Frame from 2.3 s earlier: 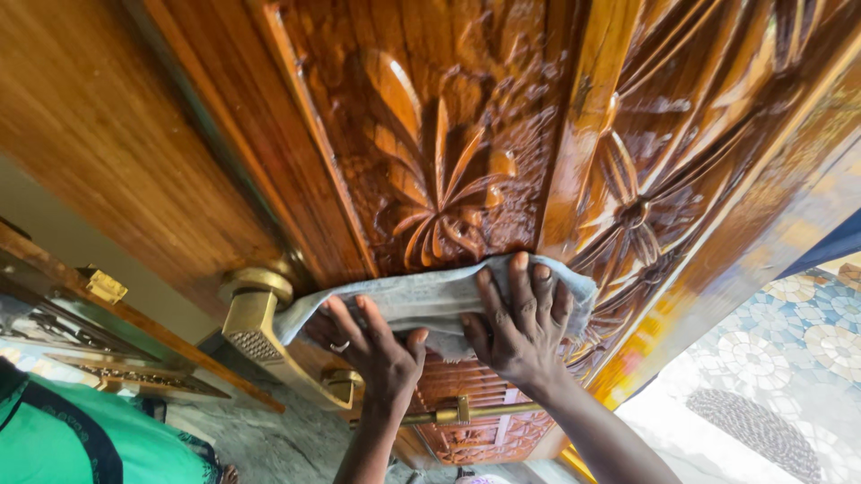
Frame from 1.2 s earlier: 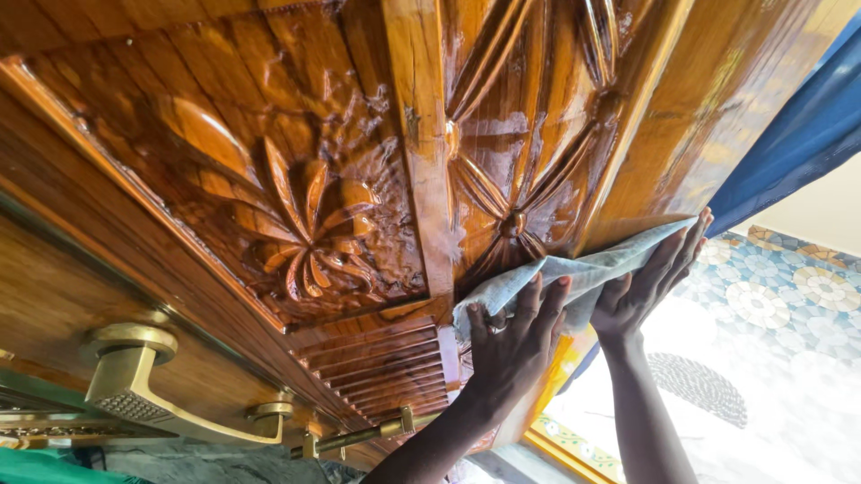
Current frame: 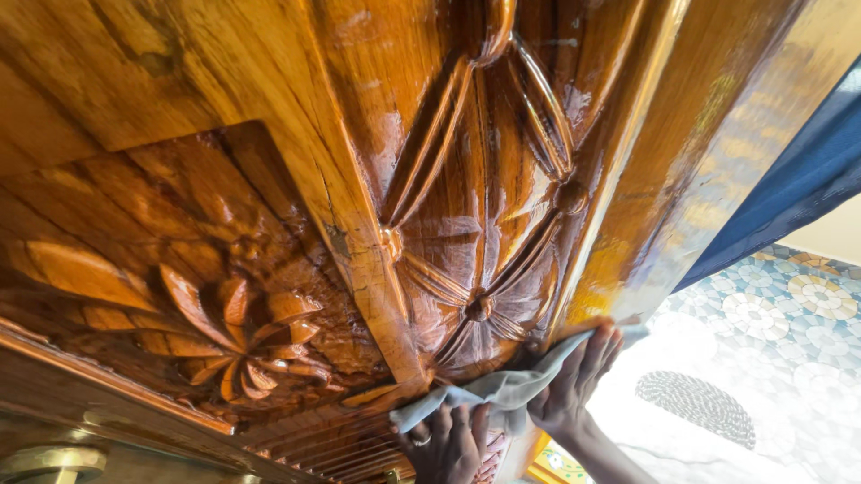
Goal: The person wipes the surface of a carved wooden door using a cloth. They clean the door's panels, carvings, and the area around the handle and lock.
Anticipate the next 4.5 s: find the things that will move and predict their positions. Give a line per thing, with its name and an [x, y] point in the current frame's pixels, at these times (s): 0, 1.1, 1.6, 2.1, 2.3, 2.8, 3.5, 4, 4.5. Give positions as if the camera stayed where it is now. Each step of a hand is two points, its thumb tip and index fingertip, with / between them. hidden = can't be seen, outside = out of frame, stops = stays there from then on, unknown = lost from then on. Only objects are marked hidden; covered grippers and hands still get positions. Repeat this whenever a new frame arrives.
light blue-grey wiping cloth: [514, 384] [412, 376] [294, 416] [389, 466] [421, 466] [401, 424] [341, 325] [450, 374] [421, 395]
left hand: [487, 405]/[453, 391] [394, 402]/[317, 375] [259, 462]/[136, 469] [385, 475]/outside [414, 476]/[352, 483] [385, 450]/[291, 457] [297, 384]/[186, 353] [440, 404]/[403, 376] [407, 419]/[358, 398]
right hand: [532, 381]/[583, 340] [444, 390]/[490, 347] [306, 420]/[308, 376] [407, 469]/[401, 446] [433, 461]/[430, 443] [422, 432]/[434, 391] [332, 347]/[366, 270] [432, 368]/[464, 340] [444, 399]/[471, 359]

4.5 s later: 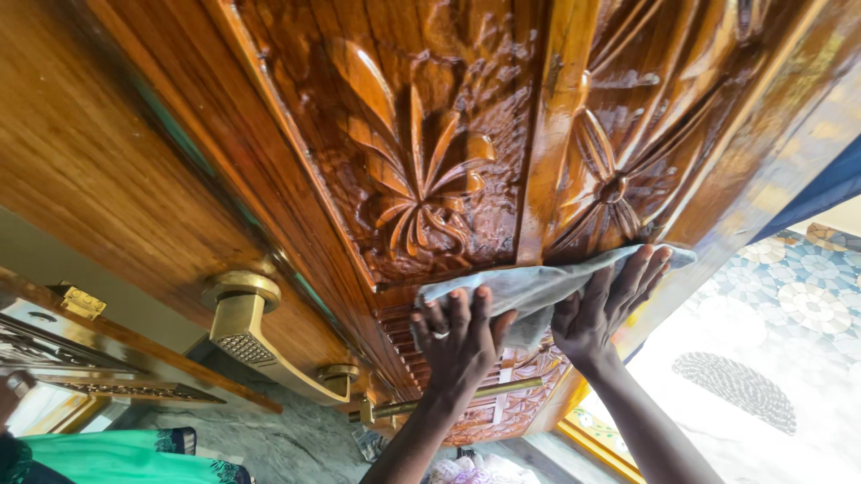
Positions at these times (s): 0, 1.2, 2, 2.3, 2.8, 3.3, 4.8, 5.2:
light blue-grey wiping cloth: [545, 288] [380, 330] [357, 380] [355, 387] [329, 394] [317, 443] [361, 344] [364, 365]
left hand: [515, 313]/[482, 284] [372, 382]/[329, 350] [375, 430]/[356, 412] [355, 439]/[347, 434] [300, 445]/[299, 433] [309, 452]/[306, 443] [261, 413]/[263, 395] [284, 377]/[303, 368]
right hand: [571, 292]/[611, 254] [359, 340]/[354, 315] [360, 379]/[342, 361] [367, 384]/[347, 364] [336, 388]/[326, 366] [341, 450]/[331, 412] [382, 338]/[386, 338] [306, 350]/[296, 328]

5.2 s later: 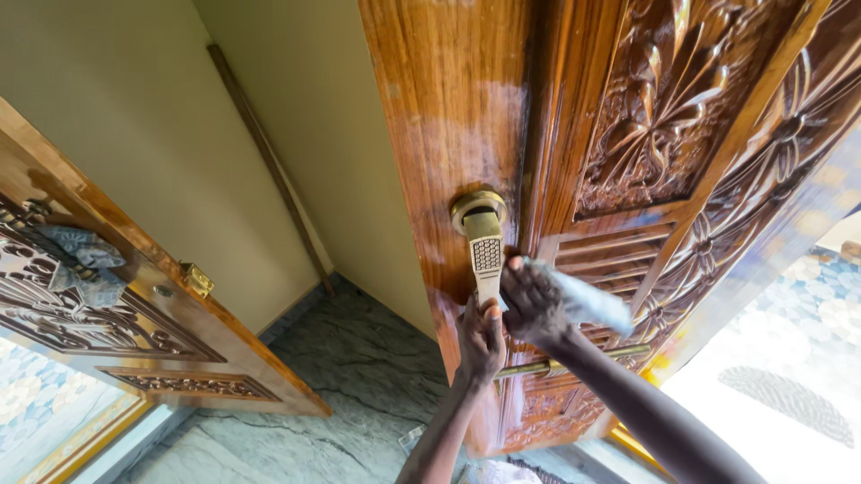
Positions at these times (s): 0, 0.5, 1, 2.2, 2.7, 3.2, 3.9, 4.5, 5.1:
light blue-grey wiping cloth: [576, 298] [576, 258] [540, 128] [757, 38] [799, 100] [570, 292] [838, 197] [670, 108] [557, 94]
left hand: [496, 310]/[498, 309] [498, 316]/[498, 317] [495, 319]/[475, 300] [495, 312]/[495, 311] [496, 315]/[475, 297] [491, 315]/[493, 306] [492, 321]/[484, 310] [496, 321]/[492, 313] [495, 317]/[493, 314]
right hand: [507, 290]/[503, 267] [524, 253]/[521, 218] [466, 159]/[444, 111] [748, 18]/outside [711, 85]/[767, 31] [525, 285]/[506, 262] [808, 168]/outside [548, 104]/[605, 23] [493, 112]/[482, 66]

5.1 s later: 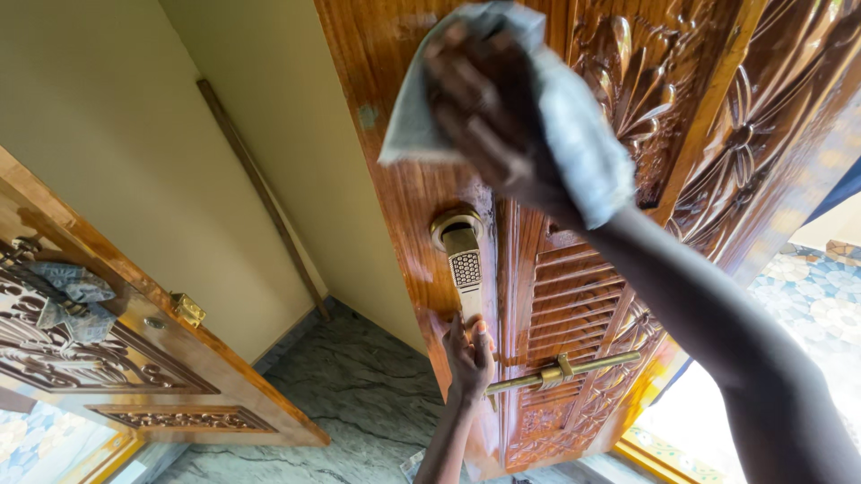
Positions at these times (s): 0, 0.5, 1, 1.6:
light blue-grey wiping cloth: [518, 108] hidden hidden [548, 330]
left hand: [483, 323]/[482, 320] [481, 324]/[480, 315] [490, 323]/[484, 314] [466, 337]/[464, 322]

